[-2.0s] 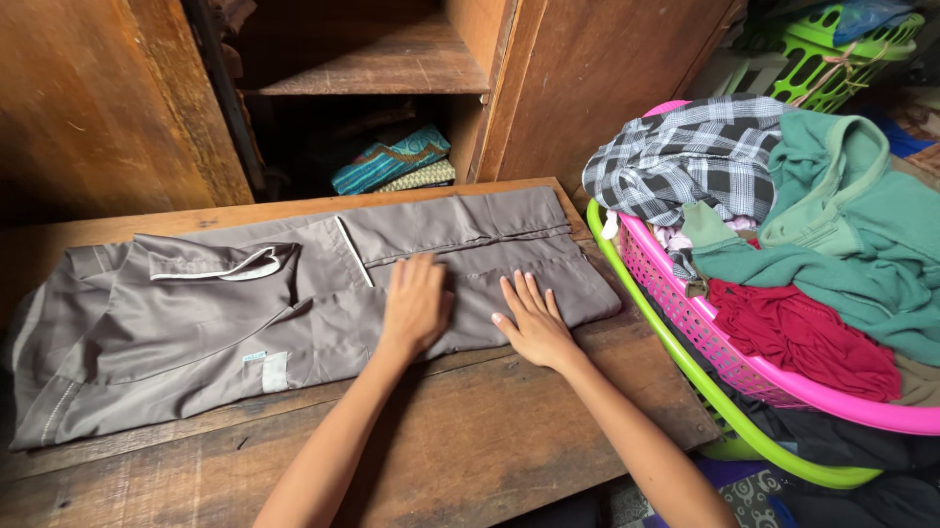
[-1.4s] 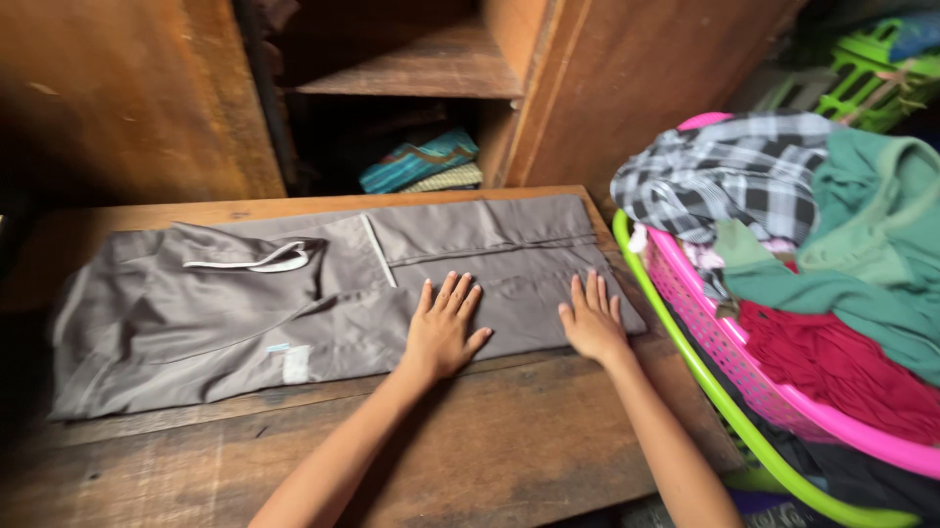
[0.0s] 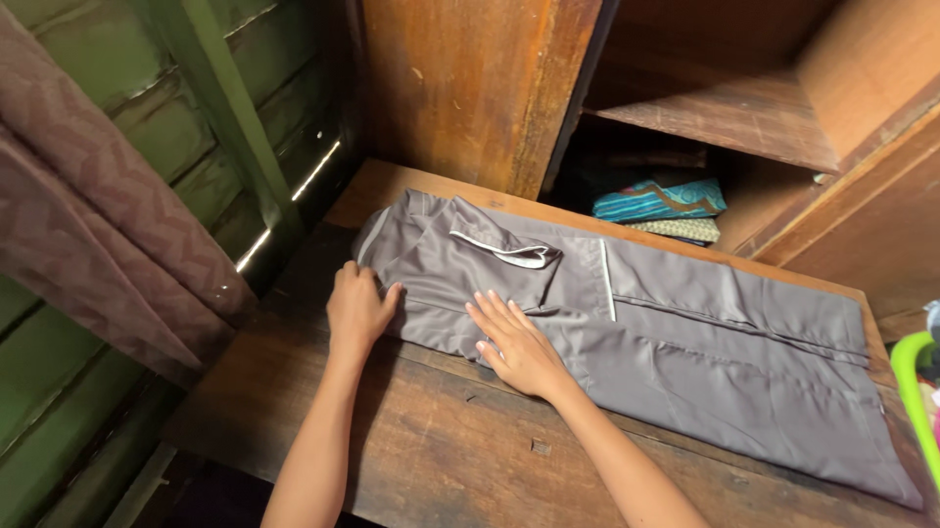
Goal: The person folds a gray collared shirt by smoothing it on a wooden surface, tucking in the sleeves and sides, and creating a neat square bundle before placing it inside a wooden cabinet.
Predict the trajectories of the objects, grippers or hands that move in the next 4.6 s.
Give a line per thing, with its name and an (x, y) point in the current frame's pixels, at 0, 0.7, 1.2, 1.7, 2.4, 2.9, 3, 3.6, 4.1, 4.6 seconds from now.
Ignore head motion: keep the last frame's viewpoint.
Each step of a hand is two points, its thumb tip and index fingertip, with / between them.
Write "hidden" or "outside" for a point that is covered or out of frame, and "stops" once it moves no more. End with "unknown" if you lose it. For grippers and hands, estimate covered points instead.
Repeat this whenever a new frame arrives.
left hand: (398, 291)/(374, 288) (387, 280)/(390, 271) (426, 300)/(393, 242) (402, 290)/(386, 252) (411, 291)/(416, 282) (463, 336)/(467, 286) (464, 336)/(468, 286) (471, 337)/(464, 284) (472, 337)/(459, 280) (463, 332)/(441, 281)
right hand: (480, 344)/(470, 304) (478, 354)/(464, 312) (445, 289)/(431, 263) (430, 266)/(430, 256) (528, 347)/(516, 332) (564, 349)/(546, 331) (579, 355)/(564, 343) (546, 285)/(543, 275) (550, 249)/(562, 249) (493, 327)/(510, 283)

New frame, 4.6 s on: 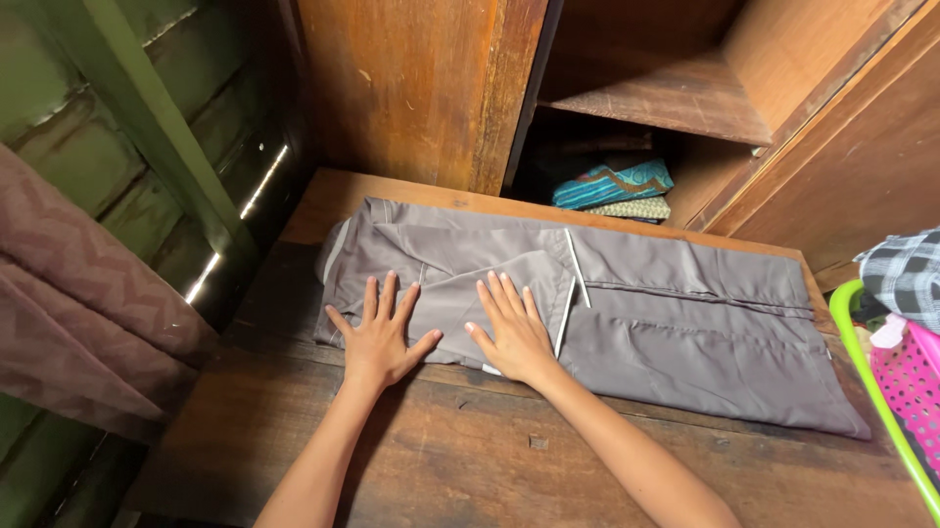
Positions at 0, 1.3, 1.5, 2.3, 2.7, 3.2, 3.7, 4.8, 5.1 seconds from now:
gray shirt with white trim: (582, 311) (582, 311) (582, 311) (582, 311) (582, 311) (559, 300) (559, 303) (534, 305) (544, 303)
left hand: (439, 336)/(410, 286) (429, 313)/(417, 276) (441, 331)/(416, 279) (536, 309)/(524, 266) (549, 326)/(556, 274) (611, 315)/(605, 305) (664, 319)/(653, 313) (726, 338)/(726, 290) (753, 296)/(754, 292)
right hand: (469, 327)/(481, 280) (433, 318)/(441, 272) (448, 322)/(456, 277) (534, 329)/(541, 287) (584, 348)/(601, 304) (671, 334)/(652, 306) (735, 346)/(743, 335) (807, 377)/(831, 359) (819, 374)/(842, 366)

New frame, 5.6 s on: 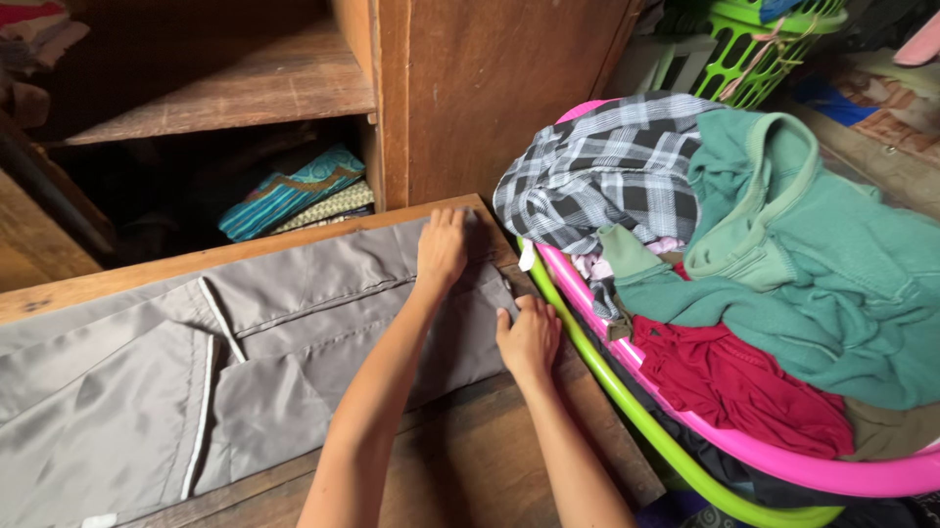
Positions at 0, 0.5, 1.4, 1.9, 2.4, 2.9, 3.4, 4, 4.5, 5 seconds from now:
gray shirt with white trim: (198, 384) (199, 380) (80, 419) (88, 414) (96, 411) (119, 412) (123, 408) (122, 410) (84, 422) (68, 429)
left hand: (454, 239)/(462, 212) (454, 231)/(456, 216) (196, 266)/(205, 256) (203, 308)/(180, 284) (211, 319)/(182, 298) (190, 324)/(169, 307) (296, 310)/(270, 276) (212, 299)/(193, 323) (231, 279)/(208, 295) (183, 312)/(152, 307)
right hand: (501, 312)/(518, 306) (504, 307)/(515, 303) (225, 405)/(243, 402) (236, 376)/(220, 359) (220, 367)/(212, 345) (239, 318)/(228, 294) (334, 293)/(335, 260) (240, 387)/(199, 408) (241, 409)/(217, 407) (176, 431)/(154, 421)

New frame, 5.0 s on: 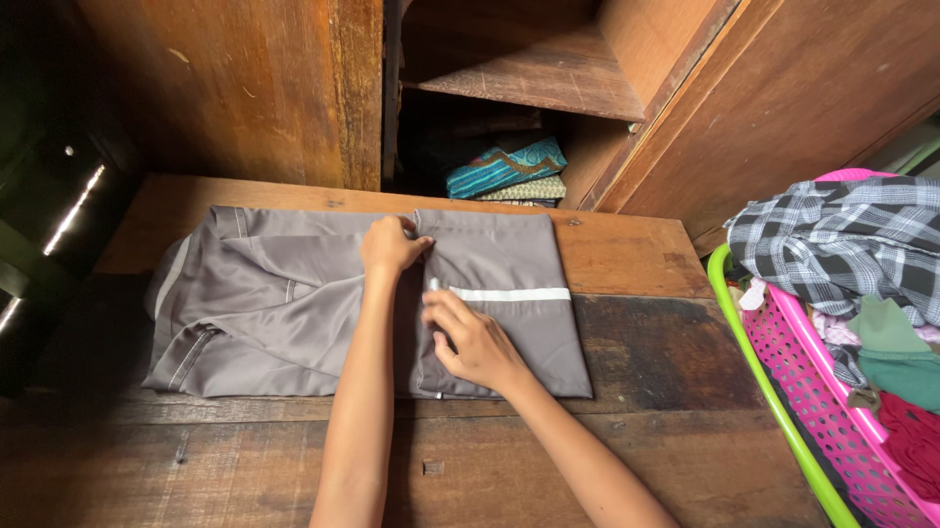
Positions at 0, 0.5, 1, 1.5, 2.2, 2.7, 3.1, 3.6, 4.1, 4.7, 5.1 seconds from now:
gray shirt with white trim: (355, 302) (363, 298) (364, 301) (365, 299) (373, 303) (373, 303) (373, 303) (373, 303) (383, 310) stops
left hand: (432, 241)/(408, 229) (434, 215)/(422, 224) (447, 210)/(426, 207) (434, 210)/(427, 195) (502, 238)/(495, 207) (472, 247)/(447, 213) (490, 316)/(492, 280) (443, 401)/(447, 376) (404, 387)/(413, 375) (404, 384)/(408, 374) (528, 359)/(529, 320)
right hand: (441, 336)/(433, 321) (523, 247)/(529, 215) (516, 250)/(522, 219) (511, 250)/(520, 222) (508, 252)/(528, 220) (522, 255)/(529, 233) (540, 324)/(553, 287) (535, 399)/(548, 337) (588, 399)/(590, 377) (572, 402)/(572, 387) (536, 349)/(551, 294)

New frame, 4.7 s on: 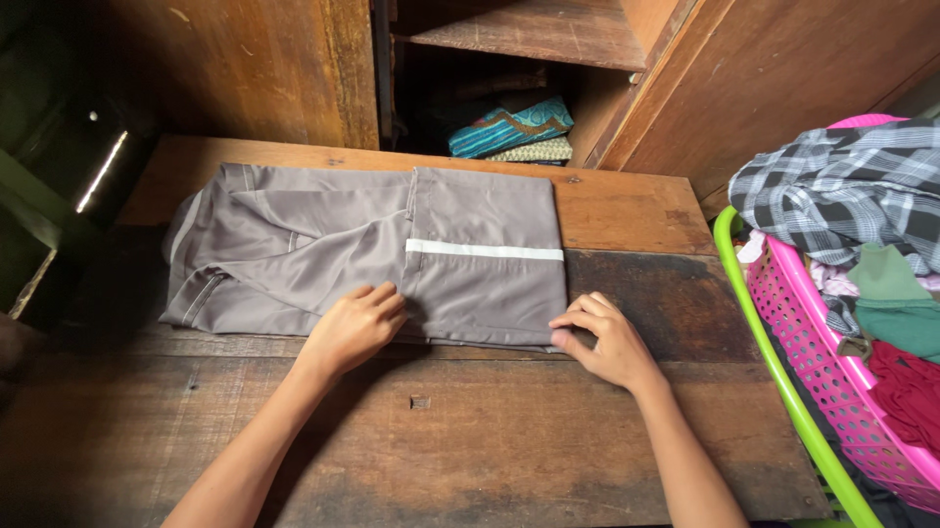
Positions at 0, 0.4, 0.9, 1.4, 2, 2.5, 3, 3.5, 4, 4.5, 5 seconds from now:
gray shirt with white trim: (367, 257) (369, 251) (369, 251) (369, 251) (429, 254) (531, 265) (431, 260) (424, 269) stops
left hand: (395, 322)/(398, 313) (511, 297)/(512, 260) (488, 296)/(459, 241) (534, 238)/(553, 228) (578, 193)/(577, 196) (588, 160)/(602, 156) (385, 185)/(388, 170) (410, 200)/(400, 169) (423, 223)/(402, 188) (416, 213)/(390, 180) (393, 248)/(387, 216)
right hand: (555, 338)/(555, 325) (525, 293)/(538, 239) (504, 295)/(536, 251) (546, 272)/(559, 266) (608, 254)/(621, 253) (633, 230)/(623, 205) (367, 271)/(356, 264) (455, 210)/(454, 182) (471, 223)/(493, 192) (463, 212)/(495, 183) (485, 278)/(505, 235)

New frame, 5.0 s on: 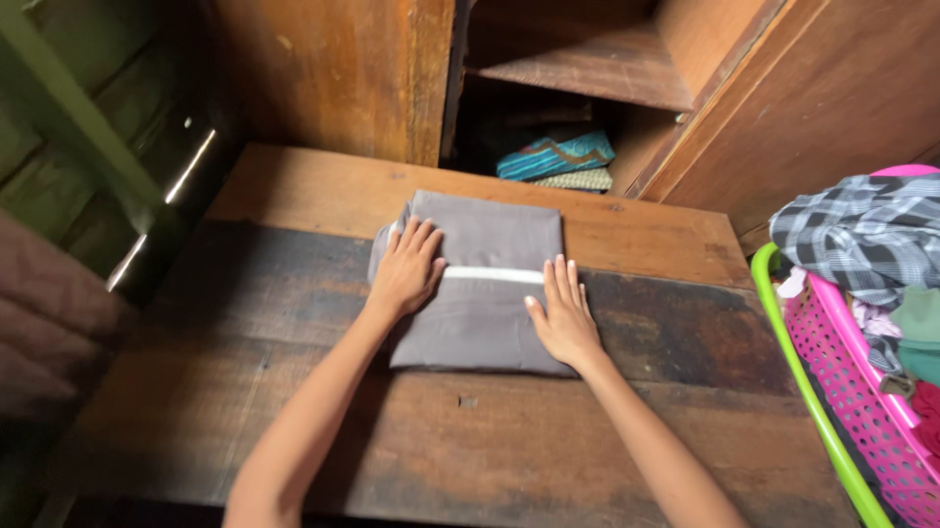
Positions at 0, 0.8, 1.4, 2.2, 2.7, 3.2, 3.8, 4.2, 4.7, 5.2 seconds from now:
gray shirt with white trim: (477, 285) (474, 281) (479, 284) (479, 284) (475, 278) (541, 283) (568, 270) (541, 356) (533, 354) (532, 350)
left hand: (446, 262)/(443, 232) (391, 350)/(398, 339) (470, 342)/(470, 307) (502, 279)/(538, 251) (534, 272)/(550, 270) (534, 212)/(554, 201) (535, 306)/(549, 283) (506, 448)/(526, 400) (513, 323)/(474, 274) (489, 261)/(472, 260)
right hand: (529, 299)/(550, 261) (555, 360)/(554, 361) (515, 335)/(516, 312) (564, 307)/(591, 290) (537, 314)/(554, 319) (604, 243)/(620, 232) (643, 326)/(639, 306) (575, 436)/(596, 422) (582, 322)/(609, 291) (616, 281)/(628, 275)

